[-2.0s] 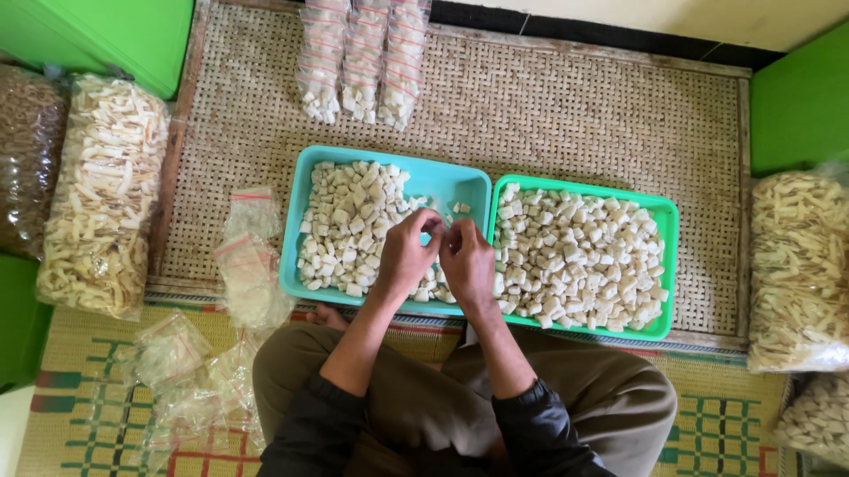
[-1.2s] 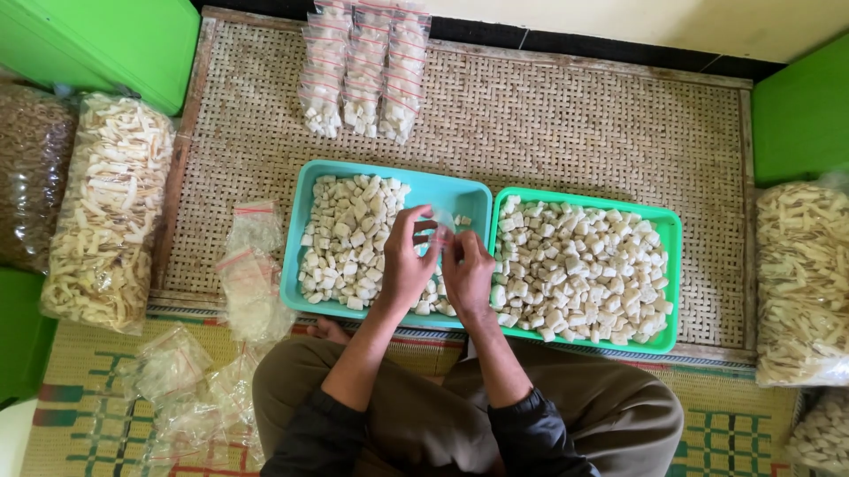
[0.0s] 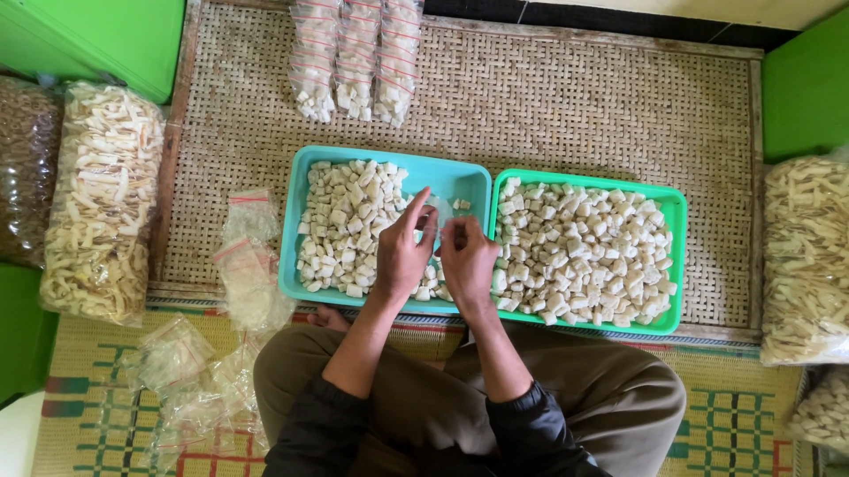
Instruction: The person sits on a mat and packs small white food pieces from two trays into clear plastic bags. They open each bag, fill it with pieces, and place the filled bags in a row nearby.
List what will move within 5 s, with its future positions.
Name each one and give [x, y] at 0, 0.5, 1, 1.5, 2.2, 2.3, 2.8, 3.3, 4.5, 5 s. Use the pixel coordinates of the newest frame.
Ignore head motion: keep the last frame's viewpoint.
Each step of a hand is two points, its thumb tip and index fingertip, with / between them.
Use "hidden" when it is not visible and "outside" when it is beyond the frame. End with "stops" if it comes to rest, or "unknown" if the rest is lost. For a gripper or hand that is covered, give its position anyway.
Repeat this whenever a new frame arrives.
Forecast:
small clear zip bag with red stripe: [442, 219] [444, 212] [444, 206] [474, 223] [462, 245] [461, 249] [456, 242] [460, 249] [463, 254] [463, 233]
left hand: [431, 219]/[426, 193] [438, 221]/[428, 191] [430, 217]/[419, 195] [419, 224]/[387, 184] [439, 232]/[450, 241] [437, 231]/[451, 236] [429, 224]/[446, 235] [432, 227]/[454, 234] [452, 246]/[454, 238] [445, 241]/[446, 239]
right hand: [451, 224]/[448, 228] [445, 223]/[440, 219] [453, 222]/[446, 230] [480, 222]/[470, 236] [468, 255]/[469, 254] [466, 260]/[464, 249] [467, 247]/[467, 242] [465, 253]/[461, 244] [461, 248]/[453, 230] [458, 240]/[459, 244]

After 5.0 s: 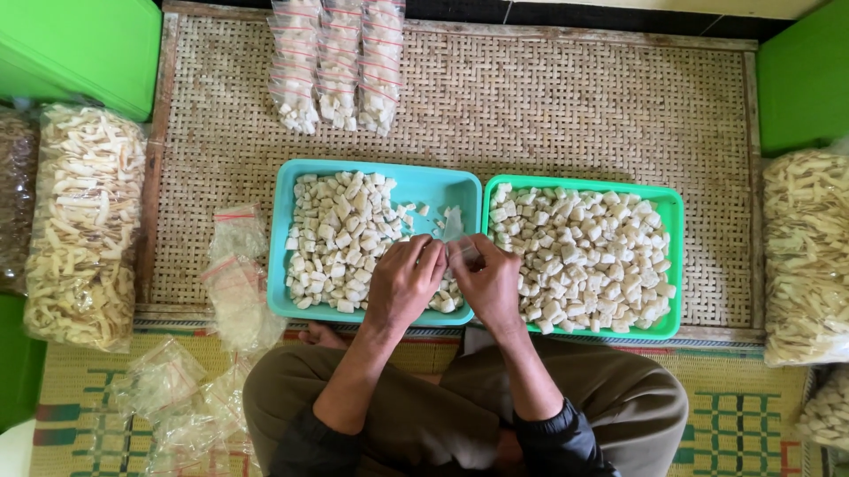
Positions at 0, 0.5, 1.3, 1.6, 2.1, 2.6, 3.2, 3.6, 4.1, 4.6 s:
small clear zip bag with red stripe: [456, 238] [457, 234] [477, 251] [471, 243] [459, 248] [453, 260] [437, 246] [440, 253] [436, 253] [376, 236]
left hand: [439, 248]/[440, 246] [438, 247]/[439, 250] [443, 245]/[447, 233] [433, 238]/[439, 237] [426, 240]/[428, 244] [432, 240]/[442, 242] [399, 217]/[428, 208] [406, 230]/[432, 211] [419, 231]/[414, 197] [347, 205]/[358, 194]
right hand: [452, 246]/[453, 250] [449, 243]/[461, 245] [473, 241]/[472, 240] [475, 236]/[474, 236] [452, 248]/[450, 242] [436, 264]/[444, 261] [443, 247]/[441, 248] [427, 255]/[435, 243] [422, 239]/[428, 239] [445, 259]/[453, 239]

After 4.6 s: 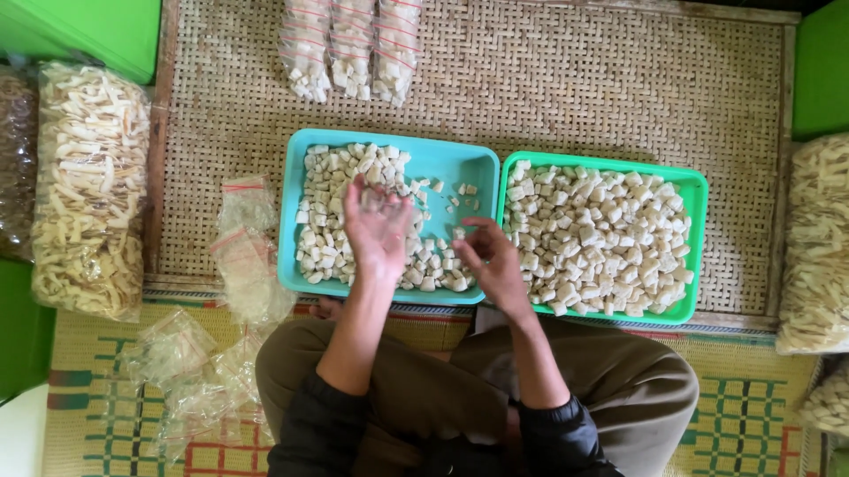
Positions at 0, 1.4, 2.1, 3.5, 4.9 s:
small clear zip bag with red stripe: [381, 219] [381, 211] [414, 229] [443, 224] [458, 226]
white food cube: hidden [454, 254] [422, 238] [428, 204] [437, 208]
left hand: [351, 184]/[363, 173] [323, 174]/[368, 166] [364, 176]/[402, 174] [404, 177]/[431, 160] [409, 172]/[440, 178]
right hand: [453, 245]/[461, 224] [433, 248]/[436, 235] [430, 245]/[428, 244] [447, 255]/[449, 262] [479, 247]/[471, 239]

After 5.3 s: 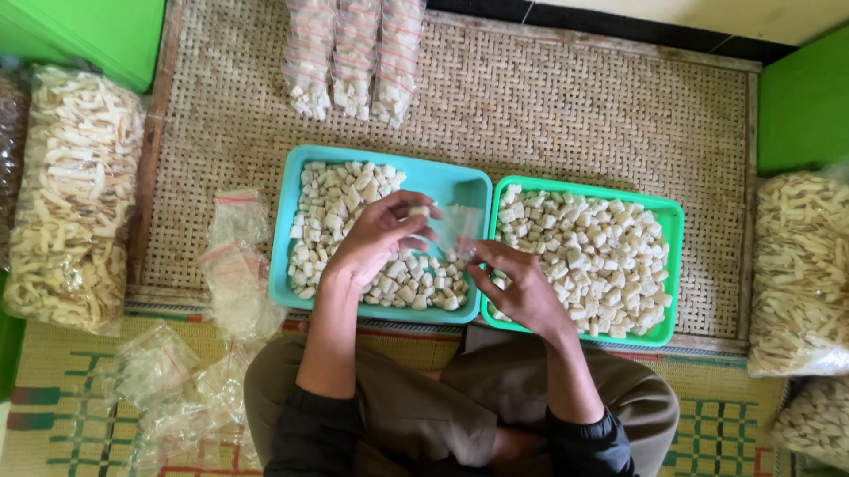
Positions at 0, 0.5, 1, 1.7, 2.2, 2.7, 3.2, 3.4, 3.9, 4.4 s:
small clear zip bag with red stripe: [451, 228] [390, 179] [395, 178] [435, 212] [405, 186] [388, 177] [410, 195] [422, 202] [437, 219] [447, 228]
white food cube: [419, 212] [375, 178] [367, 183] hidden hidden hidden hidden hidden hidden hidden
white food cube: hidden hidden hidden hidden hidden hidden [443, 221] [475, 213] [462, 225] [452, 230]
left hand: [425, 222]/[431, 203] [361, 175]/[369, 169] [375, 186]/[370, 167] [408, 203]/[411, 196] [379, 182]/[385, 180] [358, 175]/[367, 176] [379, 186]/[389, 184] [393, 192]/[403, 191] [410, 204]/[419, 204] [422, 212]/[429, 211]
right hand: [469, 273]/[457, 244] [429, 256]/[427, 240] [419, 220]/[418, 219] [477, 225]/[475, 214] [443, 256]/[437, 252] [406, 254]/[403, 241] [444, 233]/[448, 222] [477, 227]/[490, 204] [467, 237]/[476, 221] [478, 235]/[460, 223]

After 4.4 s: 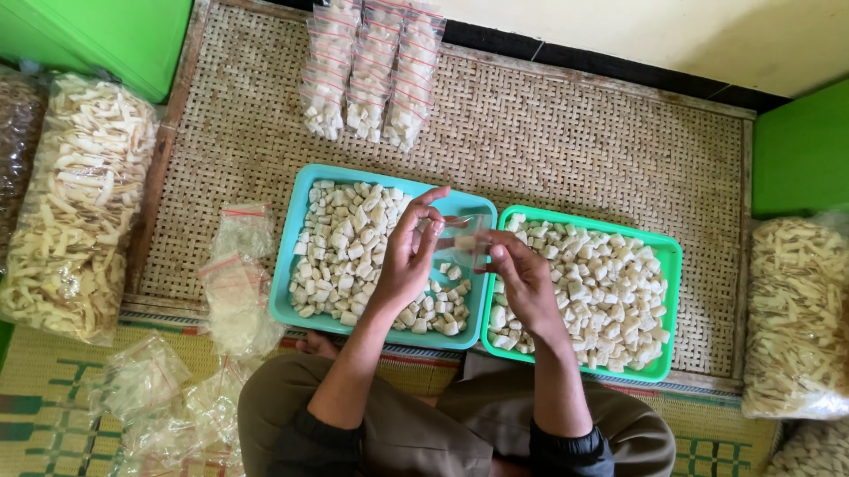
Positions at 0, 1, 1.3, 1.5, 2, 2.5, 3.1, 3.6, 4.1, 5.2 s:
white food cube: hidden [448, 238] [439, 234] [440, 230] [438, 227] [439, 225] [445, 228] [444, 234] [451, 237] [433, 225]
white food cube: [464, 242] [468, 242] [458, 236] [459, 234] [456, 231] [452, 239] [456, 243] [452, 248] [449, 253] [433, 240]
left hand: [437, 222]/[444, 223] [452, 258]/[450, 206] [457, 250]/[463, 216] [452, 243]/[464, 231] [449, 240]/[461, 237] [449, 237]/[461, 247] [465, 261]/[471, 230] [459, 245]/[472, 225] [441, 227]/[464, 222] [428, 208]/[444, 212]
right hand: [489, 248]/[472, 235] [492, 254]/[488, 240] [465, 273]/[466, 233] [474, 258]/[474, 238] [467, 253]/[466, 223] [466, 247]/[458, 247] [477, 256]/[465, 245] [477, 249]/[463, 242] [476, 259]/[461, 237] [498, 248]/[464, 238]

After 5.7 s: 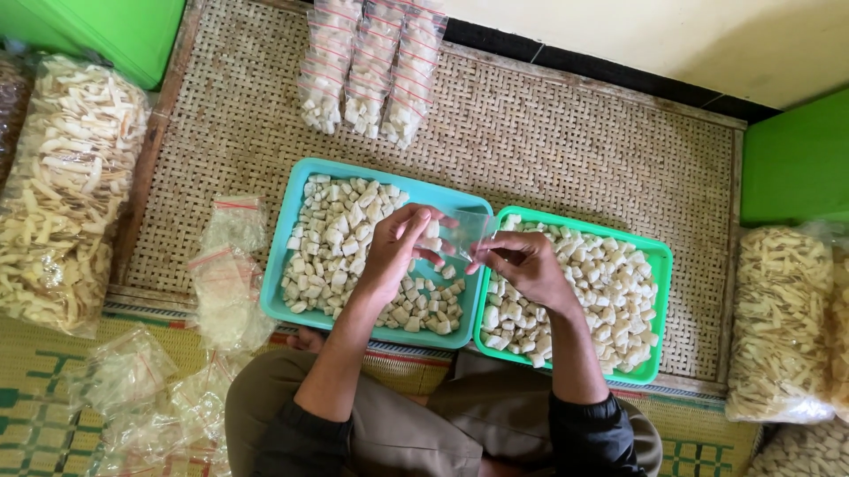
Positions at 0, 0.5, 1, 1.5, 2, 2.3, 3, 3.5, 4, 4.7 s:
small clear zip bag with red stripe: [462, 235] [451, 249] [408, 218] [392, 209] [424, 218] [435, 230] [434, 231] [446, 245] [453, 254] [461, 252]
white food cube: [431, 229] [424, 236] [378, 216] [364, 212] hidden hidden hidden [415, 238] [425, 246] hidden
white food cube: [431, 244] [423, 251] hidden hidden hidden [407, 241] [408, 244] [419, 254] [430, 263] hidden
white food cube: hidden hidden hidden hidden [474, 222] [463, 233] [451, 231] [446, 250] [440, 244] hidden
left hand: [428, 209]/[443, 218] [430, 213]/[448, 219] [368, 198]/[384, 199] [352, 197]/[363, 192] [389, 202]/[399, 201] [407, 210]/[416, 207] [413, 209]/[423, 214] [421, 213]/[432, 221] [429, 217]/[449, 223] [451, 242]/[452, 225]
right hand: [480, 260]/[470, 249] [461, 264]/[444, 253] [453, 247]/[452, 235] [438, 235]/[435, 228] [475, 235]/[480, 220] [466, 238]/[466, 227] [460, 243]/[461, 231] [477, 256]/[467, 252] [461, 263]/[451, 269] [487, 273]/[473, 251]

